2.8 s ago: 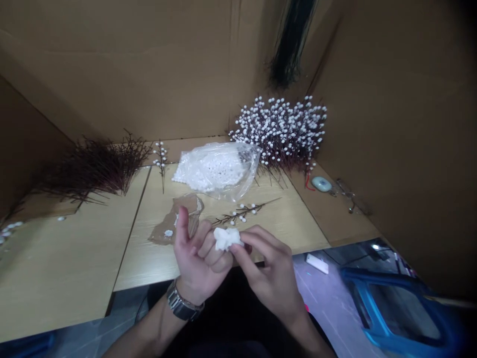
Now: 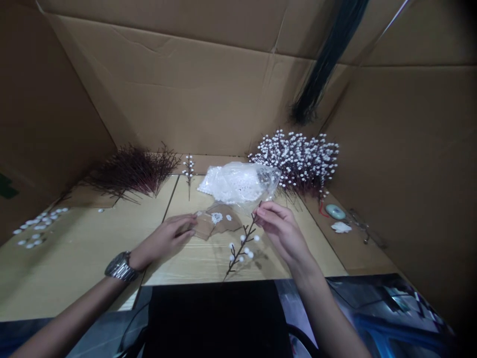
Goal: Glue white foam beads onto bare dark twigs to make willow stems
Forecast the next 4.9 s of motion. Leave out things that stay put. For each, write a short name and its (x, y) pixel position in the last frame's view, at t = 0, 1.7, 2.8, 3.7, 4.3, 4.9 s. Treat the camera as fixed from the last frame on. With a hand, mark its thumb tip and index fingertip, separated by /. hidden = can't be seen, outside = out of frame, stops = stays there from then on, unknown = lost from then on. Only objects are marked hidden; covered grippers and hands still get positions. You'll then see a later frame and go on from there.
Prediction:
dark twig with white beads: (241, 249) (208, 218) (207, 225) (199, 230) (200, 222) (198, 221)
white foam bead: hidden hidden hidden (222, 194) (223, 211) (218, 217)
left hand: (196, 231)/(201, 224) (211, 225)/(209, 227) (212, 244)/(211, 245) (209, 224)/(207, 228) (207, 220)/(206, 226) (207, 221)/(206, 227)
right hand: (256, 212)/(257, 213) (245, 187)/(242, 188) (222, 196)/(222, 196) (218, 200)/(220, 195) (224, 212)/(218, 210) (222, 219)/(218, 221)

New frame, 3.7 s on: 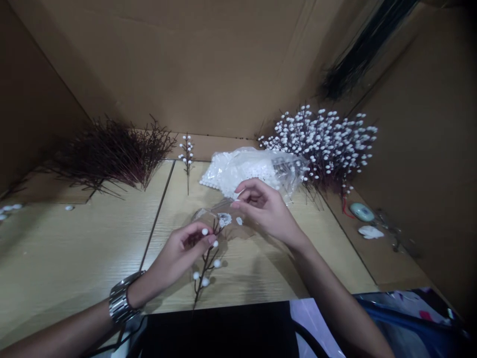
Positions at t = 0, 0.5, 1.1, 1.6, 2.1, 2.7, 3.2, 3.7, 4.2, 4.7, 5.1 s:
dark twig with white beads: (206, 262) (207, 252) (206, 254) (206, 254) (206, 254) (206, 255) (202, 254) (196, 256) stops
white foam bead: (236, 196) (232, 214) (226, 220) (231, 217) (228, 216) (230, 216) (223, 221) (220, 223) (219, 224) stops
left hand: (216, 237)/(214, 239) (213, 227)/(211, 235) stops
right hand: (231, 206)/(232, 198) (234, 216)/(227, 213) (231, 223)/(225, 226) (234, 219)/(228, 218) (235, 219)/(226, 221) (235, 218)/(227, 214) (224, 223)/(222, 219) (221, 224)/(219, 221) (219, 226)/(217, 222) stops

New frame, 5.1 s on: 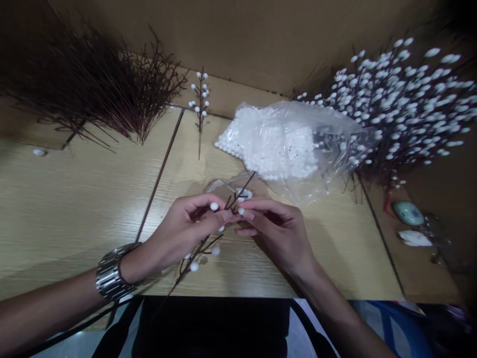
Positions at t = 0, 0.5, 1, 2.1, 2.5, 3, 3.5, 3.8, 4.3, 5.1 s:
dark twig with white beads: (203, 243) (203, 244) (209, 240) (209, 241) (207, 244) (206, 244) (204, 248) (203, 251) (201, 252) (199, 254)
white foam bead: (241, 211) (237, 212) (237, 209) (238, 212) (238, 212) (238, 212) (240, 215) (240, 219) (241, 224) (240, 230)
white foam bead: hidden hidden hidden hidden (264, 201) (262, 199) (260, 206) (246, 211) (241, 216) (240, 223)
left hand: (234, 212)/(232, 219) (234, 214)/(233, 220) (231, 212)/(227, 220) (233, 216)/(230, 223) (233, 217)/(230, 223) (233, 218)/(229, 223) (234, 219)/(230, 227) (236, 220)/(233, 229) (235, 223)/(230, 232) (237, 224)/(233, 232)
right hand: (243, 215)/(243, 205) (239, 216)/(240, 207) (307, 151)/(300, 149) (308, 144)/(298, 144) (270, 201)/(258, 199) (269, 200)/(256, 197) (261, 208)/(258, 203) (248, 215)/(245, 208) (242, 218)/(242, 215) (239, 226)/(238, 220)

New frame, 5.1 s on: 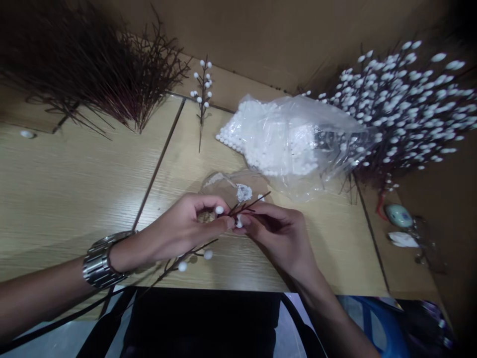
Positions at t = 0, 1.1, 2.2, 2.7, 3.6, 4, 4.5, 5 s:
dark twig with white beads: (197, 247) (200, 247) (217, 243) (216, 244) (213, 245) (212, 247) (212, 249) (210, 255)
white foam bead: (239, 225) (239, 222) (238, 215) (237, 216) (238, 216) (240, 219) (243, 222) (230, 226)
white foam bead: (239, 218) (244, 224) (244, 215) (242, 215) (244, 216) (245, 219) (247, 223) (235, 225)
white foam bead: hidden hidden hidden (266, 202) (270, 205) (271, 202) (258, 194) (240, 195)
right hand: (238, 221)/(238, 215) (266, 193)/(264, 190) (300, 145)/(293, 145) (271, 210)/(262, 203) (272, 209)/(270, 203) (273, 206)/(273, 198) (260, 197)/(257, 189) (244, 195)/(241, 190)

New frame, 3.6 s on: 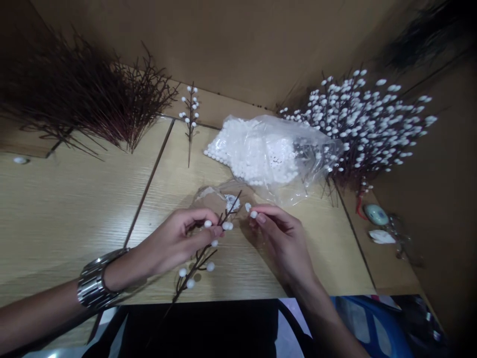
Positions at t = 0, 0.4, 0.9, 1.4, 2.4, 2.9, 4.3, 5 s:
dark twig with white beads: (202, 256) (201, 257) (201, 260) (199, 266) (187, 268) (188, 268) hidden (258, 316)
white foam bead: (225, 226) (226, 228) (229, 231) (217, 236) (215, 236) (214, 238) hidden hidden
white foam bead: (230, 226) (231, 228) (233, 232) (222, 235) (218, 236) (217, 237) hidden (285, 305)
white foam bead: (253, 214) (252, 211) (240, 205) (224, 207) (223, 221) (221, 222) hidden hidden
left hand: (223, 230)/(217, 241) (226, 231)/(220, 242) (227, 234)/(220, 238) (222, 226)/(222, 229) (218, 224)/(215, 231) (218, 226)/(220, 232) (265, 330)/(250, 329) (264, 308)/(270, 312)
right hand: (255, 217)/(253, 212) (253, 215)/(252, 207) (242, 207)/(239, 200) (227, 207)/(224, 202) (225, 222)/(222, 216) (223, 224)/(220, 217) unknown

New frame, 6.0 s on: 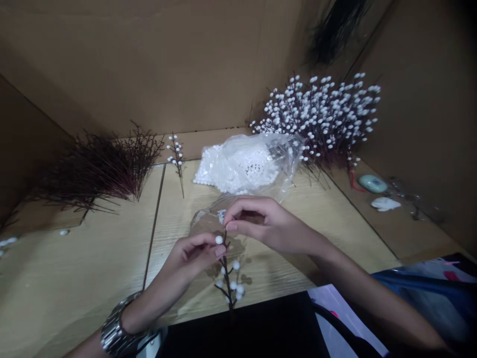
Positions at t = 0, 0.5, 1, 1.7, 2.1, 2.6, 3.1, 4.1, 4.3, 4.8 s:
dark twig with white beads: (227, 278) (221, 259) (222, 256) (222, 257) (223, 258) (223, 258) (221, 259) (216, 259) stops
white foam bead: (218, 240) (216, 227) (218, 233) (218, 232) (218, 232) (218, 232) (215, 228) stops
white foam bead: hidden (241, 207) (238, 211) (239, 210) (239, 210) (239, 211) (244, 204) (223, 224) stops
left hand: (227, 248)/(226, 256) (222, 233)/(220, 239) (219, 239)/(218, 240) (219, 239)/(217, 242) (219, 238)/(216, 244) (219, 239)/(216, 243) (221, 233)/(219, 241) (217, 235)/(220, 234) stops
right hand: (224, 229)/(222, 230) (241, 207)/(237, 207) (244, 210)/(234, 209) (243, 210)/(235, 208) (242, 209)/(235, 208) (243, 210)/(235, 209) (245, 205)/(242, 202) (224, 224)/(220, 221) stops

